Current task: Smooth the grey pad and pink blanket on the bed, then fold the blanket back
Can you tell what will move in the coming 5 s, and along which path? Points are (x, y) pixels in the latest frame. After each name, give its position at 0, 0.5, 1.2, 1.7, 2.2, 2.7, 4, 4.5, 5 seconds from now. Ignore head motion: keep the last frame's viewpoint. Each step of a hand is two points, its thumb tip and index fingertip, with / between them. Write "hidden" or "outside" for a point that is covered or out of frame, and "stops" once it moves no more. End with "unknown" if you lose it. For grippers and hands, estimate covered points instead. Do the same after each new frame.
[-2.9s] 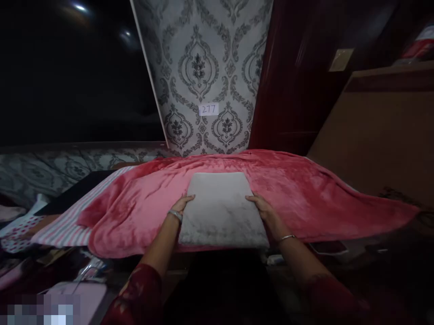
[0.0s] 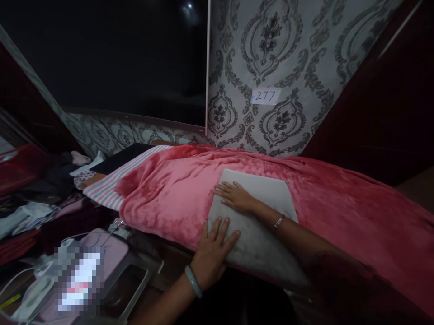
left hand: (217, 261)/(238, 231) (211, 259)/(236, 230) (286, 287)/(304, 258) (288, 285)/(305, 261) (264, 255)/(272, 246) (244, 242)/(243, 219) (232, 220)/(237, 205) (242, 248)/(243, 224) (242, 249)/(242, 225)
right hand: (219, 202)/(211, 192) (220, 178)/(218, 170) (266, 198)/(262, 186) (270, 183)/(267, 176) (280, 221)/(269, 207) (278, 225)/(274, 208) (282, 235)/(278, 218) (257, 260)/(246, 237) (293, 247)/(288, 227)

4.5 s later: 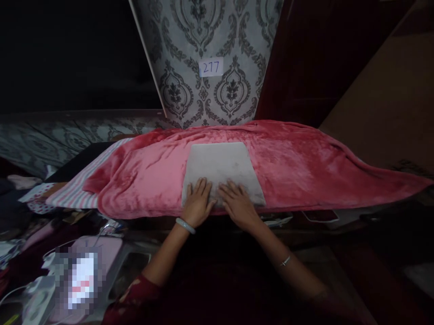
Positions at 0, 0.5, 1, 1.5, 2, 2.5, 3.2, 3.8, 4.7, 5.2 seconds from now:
left hand: (214, 199)/(211, 183) (214, 200)/(211, 184) (212, 200)/(210, 184) (217, 202)/(214, 183) (197, 173)/(196, 164) (212, 187)/(210, 174) (211, 186)/(209, 173) (219, 185)/(216, 172) (221, 188)/(220, 175) (221, 190)/(220, 176)
right hand: (224, 202)/(215, 191) (249, 186)/(245, 175) (232, 174)/(229, 163) (222, 186)/(216, 176) (222, 186)/(216, 176) (246, 181)/(243, 171) (259, 188)/(257, 177) (241, 189)/(235, 176) (227, 162)/(224, 153) (232, 148)/(233, 143)

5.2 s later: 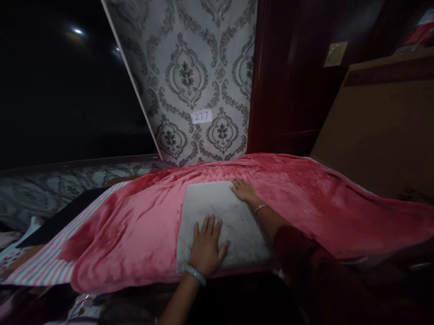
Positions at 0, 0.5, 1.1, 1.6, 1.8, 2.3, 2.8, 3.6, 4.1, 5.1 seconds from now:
left hand: (224, 243)/(221, 223) (220, 249)/(219, 231) (224, 257)/(219, 235) (210, 265)/(208, 242) (208, 269)/(209, 243) (210, 269)/(208, 243) (198, 278)/(202, 250) (193, 276)/(201, 249) (216, 265)/(219, 241) (226, 269)/(232, 239)
right hand: (231, 187)/(232, 181) (213, 222)/(204, 215) (216, 189)/(215, 183) (197, 229)/(188, 223) (194, 212)/(188, 204) (193, 194)/(192, 187) (191, 234)/(181, 228) (186, 196)/(185, 188) (221, 225)/(213, 213) (214, 209)/(208, 199)

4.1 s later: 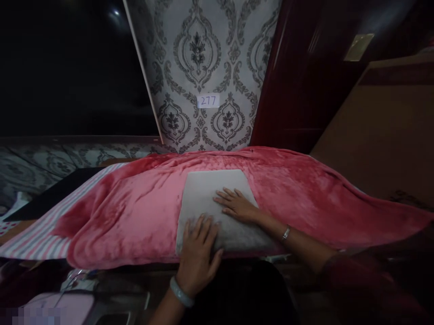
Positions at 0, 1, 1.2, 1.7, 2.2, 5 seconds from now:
grey plush pad: (220, 209) (220, 209) (220, 209) (220, 209) (220, 209) (347, 259)
left hand: (216, 248)/(220, 226) (224, 252)/(232, 225) (226, 256)/(231, 228) (196, 257)/(202, 244) (215, 240)/(216, 221) unknown
right hand: (221, 212)/(213, 200) (216, 196)/(209, 187) (213, 213)/(204, 205) (190, 227)/(181, 218) (218, 219)/(212, 207) outside

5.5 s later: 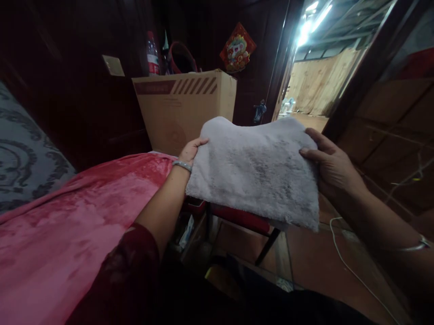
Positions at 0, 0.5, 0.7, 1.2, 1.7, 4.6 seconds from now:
grey plush pad: (255, 169) (261, 181) (263, 184) (257, 187) (254, 191) (254, 191)
right hand: (296, 154)/(303, 132) (297, 165)/(298, 152) (297, 167)/(297, 155) (295, 159)/(292, 149) (268, 182)/(270, 157) (44, 273)/(43, 260)

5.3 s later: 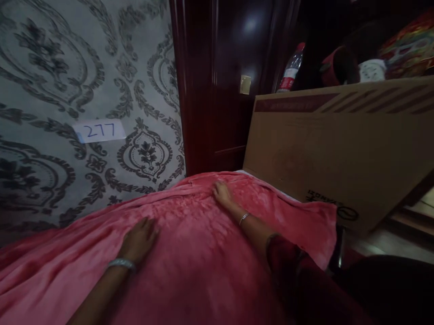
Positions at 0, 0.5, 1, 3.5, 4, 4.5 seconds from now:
pink fleece blanket: (176, 257) (190, 246) (187, 244) (157, 304) (121, 321) (115, 318)
left hand: (155, 229)/(155, 222) (174, 220)/(174, 210) (173, 221)/(168, 210) (109, 308)/(105, 282) outside outside
right hand: (215, 189)/(212, 184) (215, 182)/(213, 177) (224, 174)/(224, 171) unknown

